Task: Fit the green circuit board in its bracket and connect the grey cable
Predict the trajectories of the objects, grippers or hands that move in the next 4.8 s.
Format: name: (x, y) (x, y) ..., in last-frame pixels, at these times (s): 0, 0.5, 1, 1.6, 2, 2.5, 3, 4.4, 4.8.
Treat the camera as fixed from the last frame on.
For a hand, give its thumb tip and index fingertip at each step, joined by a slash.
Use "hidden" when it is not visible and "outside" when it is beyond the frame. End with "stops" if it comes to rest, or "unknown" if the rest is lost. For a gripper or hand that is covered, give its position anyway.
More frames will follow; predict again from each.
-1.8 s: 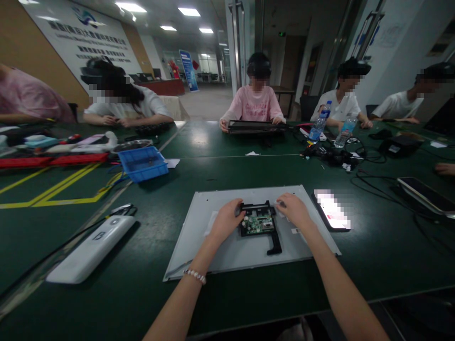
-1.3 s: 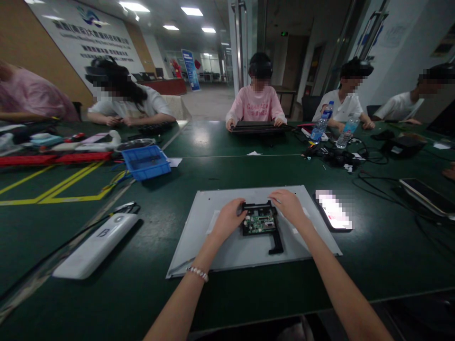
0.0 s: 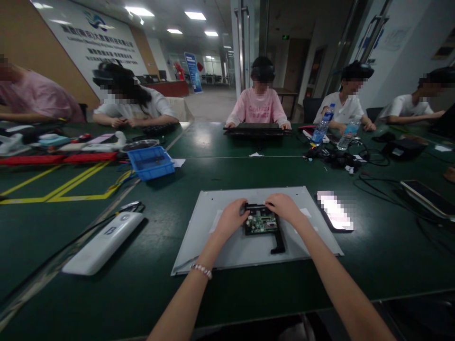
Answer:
short white tape piece: (287, 213) (287, 213) (287, 213) (291, 213) (280, 219) (281, 220) (280, 219) (282, 222) (282, 223)
left hand: (247, 211)/(249, 202) (247, 211)/(249, 202) (251, 207)/(254, 198) (273, 226)/(277, 217) (276, 228)/(280, 219) (274, 225)/(280, 218) (275, 229)/(283, 225) (220, 216)/(224, 208) (219, 214)/(221, 213)
right hand: (267, 206)/(266, 207) (269, 205)/(266, 208) (295, 209)/(292, 203) (291, 212)/(290, 211) (284, 219)/(283, 218) (286, 219)/(282, 216) (285, 222)/(281, 219) (289, 223)/(286, 217) (293, 215)/(289, 210)

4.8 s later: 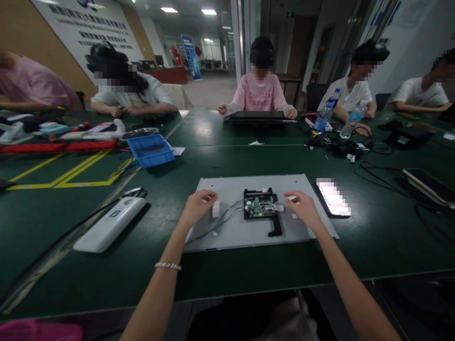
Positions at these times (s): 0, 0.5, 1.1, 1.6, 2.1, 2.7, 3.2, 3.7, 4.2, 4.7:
long white tape strip: (215, 208) (222, 209) (224, 216) (224, 217) (225, 218) (225, 221) (224, 217) (222, 211) (219, 208) (215, 204)
left hand: (216, 199)/(218, 198) (220, 201)/(220, 201) (219, 208)/(223, 199) (225, 219)/(228, 211) (225, 222)/(227, 210) (224, 217)/(228, 211) (218, 202)/(222, 197) (220, 202)/(225, 201) (232, 191)/(236, 185) (264, 188)/(263, 188)
right hand: (288, 200)/(285, 196) (256, 211)/(246, 205) (228, 243)/(224, 235) (227, 245)/(225, 238) (228, 243)/(226, 240) (282, 199)/(276, 194) (282, 204)/(280, 201) (290, 201)/(287, 200) stops

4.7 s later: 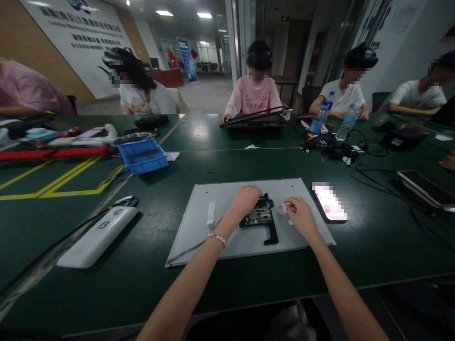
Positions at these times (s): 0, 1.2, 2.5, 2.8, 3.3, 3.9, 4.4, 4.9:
small white tape square: (262, 195) (276, 196) (276, 196) (276, 196) (276, 196) (277, 194) (262, 195) (246, 195)
left hand: (260, 195)/(259, 195) (251, 223)/(245, 193) stops
right hand: (289, 206)/(284, 204) (280, 199)/(277, 196) (283, 202)/(278, 199) (283, 212)/(279, 206) (284, 204)/(281, 200) (280, 196)/(277, 197) (250, 197)/(251, 200) (253, 197)/(249, 194)

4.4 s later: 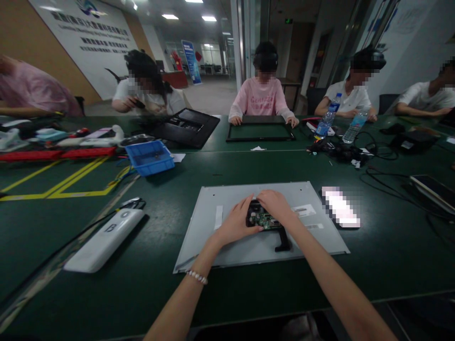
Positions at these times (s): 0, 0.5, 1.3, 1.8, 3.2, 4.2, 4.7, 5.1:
small white tape square: (273, 198) (257, 198) stops
short white tape piece: hidden hidden (295, 213) (294, 212) (285, 215) (287, 220) hidden hidden
left hand: (261, 229)/(255, 195) (261, 229)/(255, 195) (263, 228)/(261, 197) (278, 235)/(285, 220) (278, 232)/(288, 221) (222, 210)/(224, 201) (224, 210)/(225, 209) (220, 209)/(220, 210)
right hand: (260, 199)/(261, 203) (264, 200)/(260, 197) (301, 214)/(296, 211) (300, 215)/(297, 211) (289, 219)/(288, 218) (287, 221)/(284, 213) (278, 230)/(274, 220) (279, 230)/(274, 218)

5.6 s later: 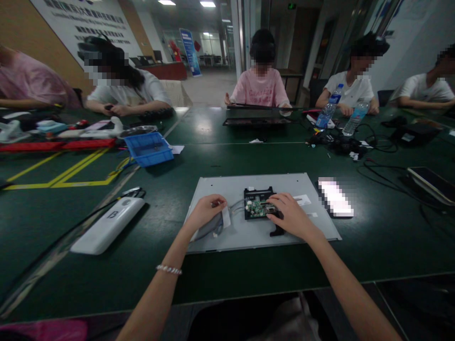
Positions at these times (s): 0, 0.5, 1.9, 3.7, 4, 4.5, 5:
long white tape strip: (226, 216) (224, 211) (227, 224) (226, 216) (226, 217) (226, 213) (220, 208)
short white tape piece: hidden (280, 208) (280, 208) (280, 208) (280, 208) (285, 201) (290, 198)
left hand: (225, 204)/(226, 205) (221, 204)/(223, 198) (227, 214)/(230, 212) (220, 204)/(225, 203) (222, 204)/(224, 199) (220, 203)/(224, 202) (227, 193)/(231, 187)
right hand: (270, 215)/(266, 202) (227, 233)/(223, 229) (219, 272)/(224, 239) (333, 285)/(319, 281) (284, 205)/(283, 203) (289, 202)/(288, 203) (287, 198)/(283, 195)

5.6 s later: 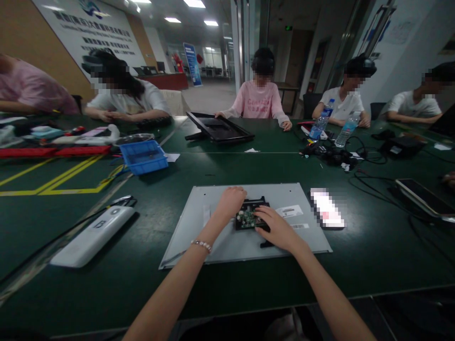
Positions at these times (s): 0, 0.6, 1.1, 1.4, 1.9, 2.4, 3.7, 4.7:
left hand: (244, 196)/(245, 199) (250, 199)/(250, 190) (240, 232)/(241, 196) stops
right hand: (259, 230)/(253, 214) (257, 229)/(252, 214) (282, 212)/(278, 205) (281, 213)/(276, 209) (280, 214)/(277, 211) (281, 211)/(278, 210) (286, 208)/(284, 205) (285, 218)/(279, 213)

